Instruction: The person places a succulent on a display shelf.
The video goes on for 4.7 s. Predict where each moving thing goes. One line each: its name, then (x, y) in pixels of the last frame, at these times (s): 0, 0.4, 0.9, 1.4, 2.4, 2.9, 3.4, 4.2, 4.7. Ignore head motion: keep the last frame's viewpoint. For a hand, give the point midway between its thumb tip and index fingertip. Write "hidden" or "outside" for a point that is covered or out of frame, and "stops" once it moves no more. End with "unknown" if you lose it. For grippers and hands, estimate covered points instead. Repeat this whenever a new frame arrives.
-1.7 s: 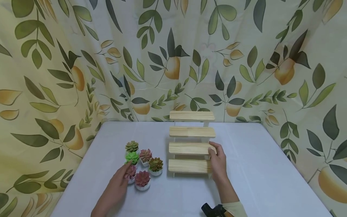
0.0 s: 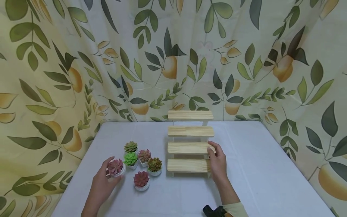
pink succulent in round white pot: (116, 168) (118, 159) (123, 150) (132, 140) (151, 126) (161, 120) (169, 112) (178, 109) (180, 109)
left hand: (125, 166) (127, 157) (130, 149) (141, 140) (160, 126) (169, 119) (177, 112) (186, 110) (188, 109)

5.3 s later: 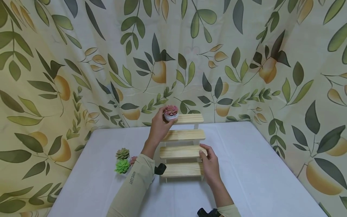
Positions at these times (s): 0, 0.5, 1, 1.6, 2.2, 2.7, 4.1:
dark red succulent in round white pot: (134, 188) (134, 188) (134, 188) (134, 188) (133, 189) (127, 190) (132, 186)
left hand: (179, 113) (179, 113) (171, 114) (157, 122) (137, 135) (129, 142) (134, 151)

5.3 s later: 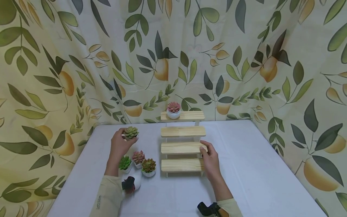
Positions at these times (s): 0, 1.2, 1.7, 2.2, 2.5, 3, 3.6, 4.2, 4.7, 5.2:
olive-green succulent in round white pot: (131, 134) (145, 126) (156, 124) (168, 126) (173, 126) (183, 123) (190, 118) (194, 114) (194, 110) (194, 109)
dark red succulent in round white pot: (133, 185) hidden (118, 182) stops
left hand: (139, 134) (154, 125) (165, 124) (174, 126) (180, 126) (190, 123) (197, 118) (200, 113) (200, 110) (197, 108)

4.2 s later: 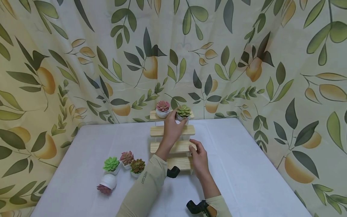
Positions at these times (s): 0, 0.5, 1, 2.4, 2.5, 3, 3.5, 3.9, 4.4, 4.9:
left hand: (190, 112) (190, 109) (187, 107) (177, 124) (175, 126) (164, 131) (148, 143) (133, 154) (117, 167) (116, 177)

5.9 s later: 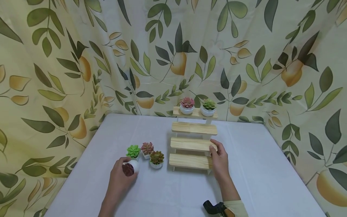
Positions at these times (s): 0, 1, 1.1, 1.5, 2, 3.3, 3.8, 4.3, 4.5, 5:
dark red succulent in round white pot: (130, 168) (137, 157) (139, 154) (147, 150) (154, 143) (172, 133) (177, 130) (183, 125) (186, 125) (188, 123)
left hand: (140, 165) (144, 155) (146, 153) (155, 149) (162, 143) (180, 133) (184, 129) (190, 125) (194, 124) (196, 123)

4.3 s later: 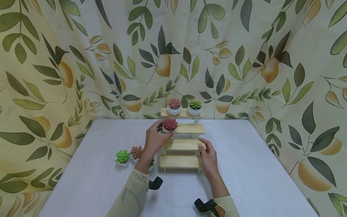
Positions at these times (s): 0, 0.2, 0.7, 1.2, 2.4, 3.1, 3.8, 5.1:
left hand: (178, 125) (181, 124) (183, 123) (183, 122) (180, 123) (165, 129) (146, 137) (126, 151)

